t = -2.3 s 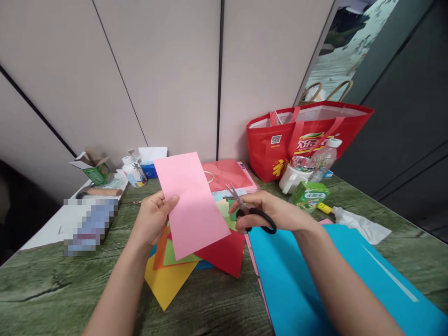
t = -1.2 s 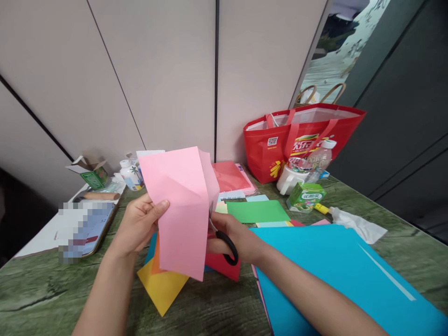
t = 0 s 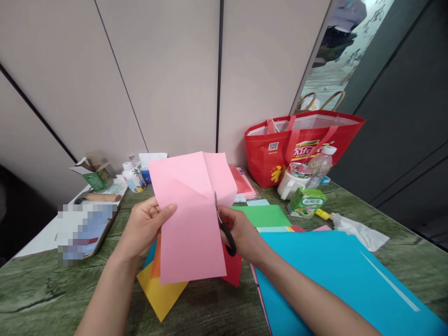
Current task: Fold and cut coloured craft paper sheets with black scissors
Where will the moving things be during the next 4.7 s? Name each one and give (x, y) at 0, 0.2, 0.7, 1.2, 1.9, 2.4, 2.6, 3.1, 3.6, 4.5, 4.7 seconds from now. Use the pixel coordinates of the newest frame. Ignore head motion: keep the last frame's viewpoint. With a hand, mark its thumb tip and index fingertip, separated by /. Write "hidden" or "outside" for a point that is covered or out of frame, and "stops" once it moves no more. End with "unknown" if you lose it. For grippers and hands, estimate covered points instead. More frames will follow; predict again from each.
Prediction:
black-handled scissors: (223, 227) (222, 227) (223, 225) (228, 225) (229, 229) (230, 227) stops
left hand: (178, 207)/(178, 205) (178, 207)/(177, 206) (178, 206)/(178, 203) (186, 207)/(182, 191) (186, 211)/(179, 188) (185, 209)/(177, 189) (185, 210)/(175, 189) stops
right hand: (203, 234)/(205, 225) (204, 234)/(210, 227) (207, 232)/(211, 225) (209, 232)/(209, 223) (209, 239)/(214, 229) stops

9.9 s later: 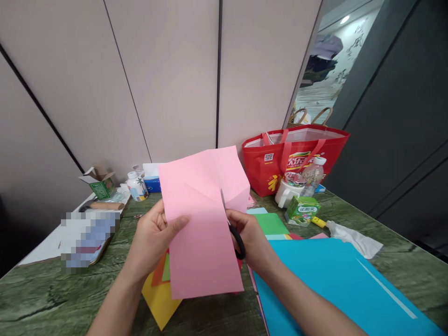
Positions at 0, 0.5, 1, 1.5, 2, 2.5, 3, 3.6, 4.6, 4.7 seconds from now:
pink paper sheet: (202, 218) (202, 220) (201, 221) (200, 222) (200, 223) (202, 225) (202, 228) stops

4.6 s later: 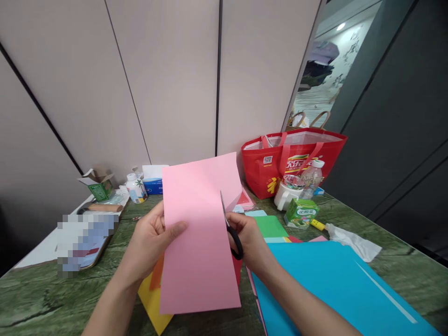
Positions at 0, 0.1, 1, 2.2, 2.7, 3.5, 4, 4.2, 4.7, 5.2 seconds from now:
pink paper sheet: (198, 232) (198, 232) (197, 233) (197, 235) (198, 238) (197, 238) stops

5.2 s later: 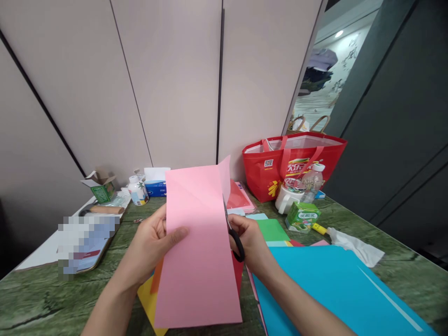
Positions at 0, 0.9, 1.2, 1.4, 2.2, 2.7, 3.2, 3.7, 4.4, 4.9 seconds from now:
pink paper sheet: (197, 243) (196, 244) (196, 245) (196, 244) (197, 240) (194, 251) (198, 252) stops
black-handled scissors: (230, 230) (230, 231) (231, 231) (231, 231) (230, 240) (226, 235) (229, 235) stops
left hand: (189, 228)/(186, 199) (189, 228)/(186, 202) (188, 229)/(185, 200) (188, 229)/(184, 199) (187, 224)/(187, 207) (191, 227)/(191, 228) stops
right hand: (219, 238)/(221, 235) (220, 238)/(222, 237) (219, 237)/(223, 238) (218, 237)/(222, 236) (210, 241)/(210, 238) (206, 243)/(204, 236) (210, 241)/(213, 238) stops

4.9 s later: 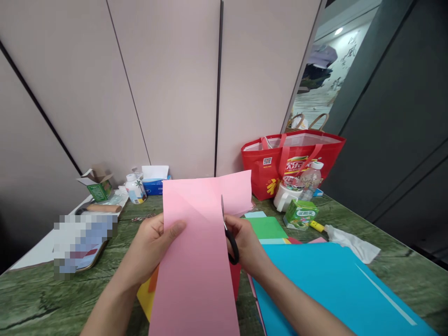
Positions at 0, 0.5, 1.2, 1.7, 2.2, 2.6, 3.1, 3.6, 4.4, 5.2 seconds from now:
right hand: (207, 240)/(209, 235) (207, 240)/(210, 235) (205, 241)/(210, 236) (205, 240)/(210, 237) (206, 238)/(211, 237) (206, 237)/(215, 239) (207, 237)/(219, 240) (208, 236)/(217, 234) stops

